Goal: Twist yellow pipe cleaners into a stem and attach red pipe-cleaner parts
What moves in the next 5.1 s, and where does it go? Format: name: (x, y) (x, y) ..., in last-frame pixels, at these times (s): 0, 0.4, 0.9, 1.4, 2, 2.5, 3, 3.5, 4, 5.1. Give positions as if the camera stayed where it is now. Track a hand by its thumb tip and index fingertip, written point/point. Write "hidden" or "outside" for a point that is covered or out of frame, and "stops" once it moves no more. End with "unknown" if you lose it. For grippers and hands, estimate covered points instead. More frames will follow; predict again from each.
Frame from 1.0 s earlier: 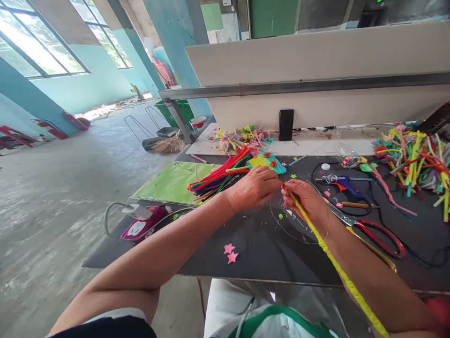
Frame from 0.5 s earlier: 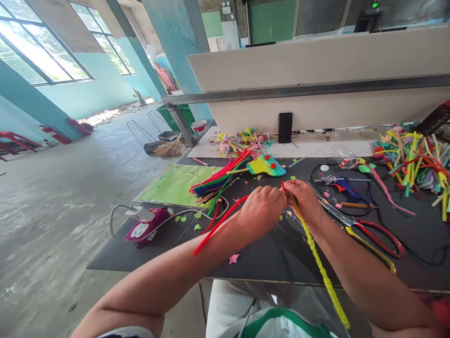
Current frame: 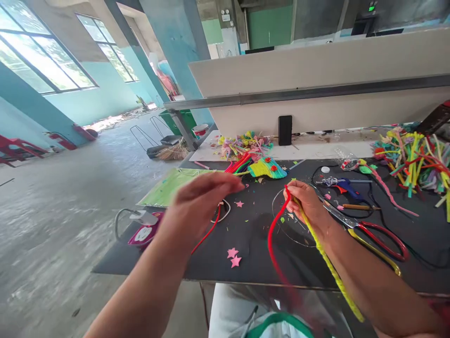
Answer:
yellow pipe-cleaner stem with wire hoop: (325, 256) (316, 250) (309, 247) (305, 248) (297, 250) (294, 249) (294, 253) (295, 253) (294, 253) (304, 249)
red pipe cleaner: (271, 249) (254, 246) (252, 247) (264, 199) (260, 202) (253, 181) (261, 180) (262, 179) (269, 172) (271, 172)
right hand: (287, 189)/(289, 192) (278, 197)/(280, 199) (272, 201)/(274, 204) (271, 199)/(274, 203) (261, 210)/(264, 211) (268, 200)/(271, 201) (266, 202)/(269, 204) (263, 204)/(267, 207) (270, 196)/(273, 198) (270, 199)/(271, 198)

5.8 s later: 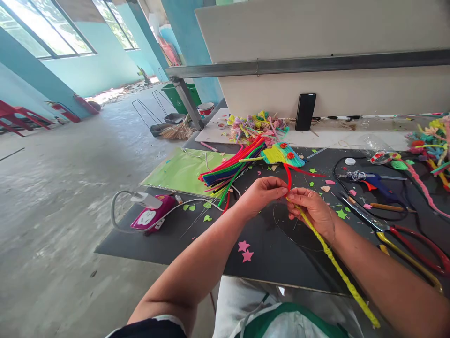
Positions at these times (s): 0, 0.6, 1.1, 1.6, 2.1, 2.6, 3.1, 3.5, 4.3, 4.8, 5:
yellow pipe-cleaner stem with wire hoop: (330, 254) (335, 252) (334, 250) (320, 258) (313, 265) (316, 271) (300, 273) (305, 272) (299, 270) (298, 262) (296, 262)
red pipe cleaner: (290, 167) (289, 166) (291, 165) (295, 166) (308, 163) (297, 203) (293, 204) (325, 207) (329, 245) (315, 189) (319, 175)
left hand: (290, 190)/(289, 192) (288, 192)/(287, 193) (288, 197)/(287, 195) (295, 206)/(293, 203) (292, 208)/(290, 200) (296, 204)/(293, 203) (294, 200)/(291, 200) (292, 201)/(290, 199) (305, 212)/(299, 211) (293, 198)/(288, 198) (288, 193)/(283, 194)
right hand: (288, 196)/(289, 197) (290, 197)/(291, 199) (290, 201)/(292, 198) (322, 178)/(319, 173) (303, 198)/(297, 199) (310, 213)/(307, 211) (312, 216)/(306, 214) (305, 192)/(304, 197) (303, 222)/(309, 224) (323, 193)/(318, 194) (335, 179)/(328, 177)

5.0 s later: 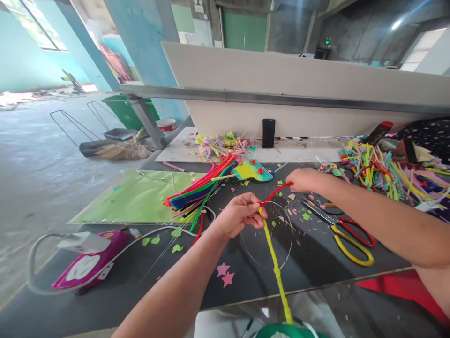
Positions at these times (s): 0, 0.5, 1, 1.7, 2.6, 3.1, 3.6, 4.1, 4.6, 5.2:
yellow pipe-cleaner stem with wire hoop: (276, 266) (275, 204) (318, 183) (304, 159) (287, 155) (282, 160) (270, 147) (272, 158) (266, 168) (276, 163)
red pipe cleaner: (285, 186) (238, 153) (260, 139) (254, 167) (249, 193) (233, 207) (235, 212) (248, 218) (264, 206) (282, 192)
left hand: (262, 204)/(258, 206) (236, 185)/(237, 186) (258, 178)/(257, 179) (276, 196)/(276, 194) (280, 207)/(277, 209) (272, 200)/(272, 201) (266, 195)/(264, 195) (267, 196)/(263, 195) (266, 196)/(261, 197) (266, 200)/(267, 201)
right hand: (297, 187)/(292, 186) (302, 213)/(292, 190) (266, 192)/(264, 178) (287, 178)/(283, 183) (281, 186)/(277, 194) (277, 186)/(272, 190) (267, 194)/(266, 191) (273, 191)/(269, 189) (269, 195)/(267, 193) (273, 191)/(274, 192)

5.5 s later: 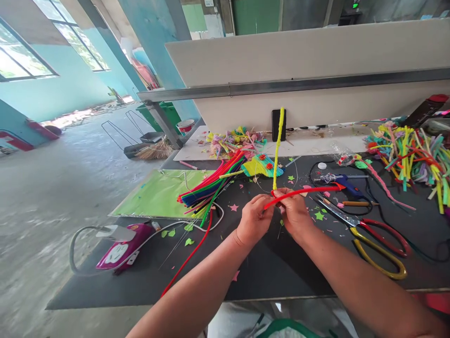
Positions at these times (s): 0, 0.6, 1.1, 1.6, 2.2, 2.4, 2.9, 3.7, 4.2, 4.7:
yellow pipe-cleaner stem with wire hoop: (278, 149) (255, 152) (266, 165) (272, 177) (272, 164) (270, 166) (276, 164) (295, 134) (282, 137) (273, 186)
red pipe cleaner: (299, 192) (226, 188) (230, 183) (246, 174) (249, 175) (246, 180) (253, 175) (272, 195) (251, 198) (265, 227)
left hand: (273, 204)/(279, 203) (262, 195)/(263, 198) (261, 194)/(260, 197) (265, 199)/(270, 194) (265, 195)/(268, 197) (264, 196)/(266, 199) (261, 194)/(261, 188) (272, 200)/(274, 207) (276, 206)/(278, 214) (258, 196)/(264, 162)
right hand: (274, 192)/(276, 194) (265, 198)/(268, 201) (262, 200)/(264, 202) (269, 194)/(272, 198) (269, 196)/(274, 199) (268, 197)/(273, 199) (273, 190)/(274, 190) (279, 185)/(280, 184) (276, 188)/(276, 190) (295, 199)/(294, 203)

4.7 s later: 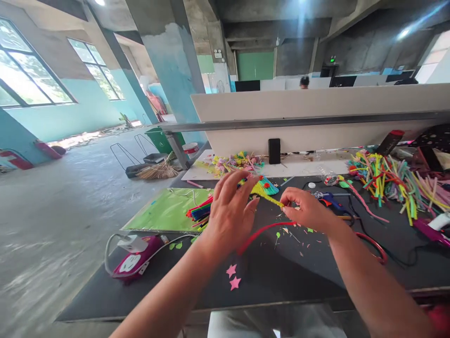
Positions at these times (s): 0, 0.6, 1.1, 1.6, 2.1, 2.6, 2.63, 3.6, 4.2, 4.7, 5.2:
yellow pipe-cleaner stem with wire hoop: (269, 198) outside (310, 323) (289, 291) (277, 287) (280, 289) (280, 289) (280, 285) (276, 245) (261, 218) (265, 220)
red pipe cleaner: (264, 229) (342, 285) (365, 286) (348, 240) (339, 236) (344, 243) (344, 243) (319, 246) (279, 189) (250, 171) (253, 172)
left hand: (259, 202)/(263, 180) (319, 268)/(308, 244) (323, 257)/(321, 250) (306, 236)/(302, 239) (292, 237)/(295, 240) (299, 242)/(296, 246) (299, 243)/(296, 246) (287, 233)/(286, 233) (262, 200)/(259, 201) (238, 185)/(236, 187) (242, 186)/(240, 189)
right hand: (285, 207)/(285, 211) (309, 246)/(311, 249) (326, 245)/(327, 248) (309, 232)/(307, 233) (300, 233)/(298, 233) (299, 234)/(299, 237) (299, 234)/(299, 237) (292, 228)/(290, 230) (288, 184)/(289, 174) (263, 207)/(267, 204) (261, 218)/(258, 220)

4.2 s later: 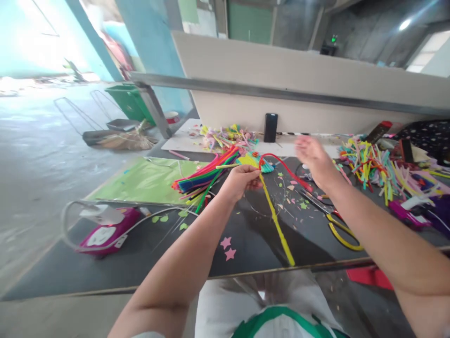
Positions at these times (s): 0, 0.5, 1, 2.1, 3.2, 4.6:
yellow pipe-cleaner stem with wire hoop: (276, 218) (262, 192) (265, 194) (271, 186) (272, 208) (266, 197)
red pipe cleaner: (283, 162) (253, 139) (256, 142) (287, 138) (274, 151) (274, 150)
left hand: (264, 173)/(260, 175) (238, 154)/(234, 158) (243, 156)/(239, 160) (256, 164)/(259, 161) (260, 168)/(252, 166) (233, 149)/(244, 157)
right hand: (295, 158)/(295, 147) (263, 181)/(266, 179) (261, 192)/(256, 194) (270, 182)/(265, 184) (263, 190)/(256, 193) (261, 190)/(256, 191)

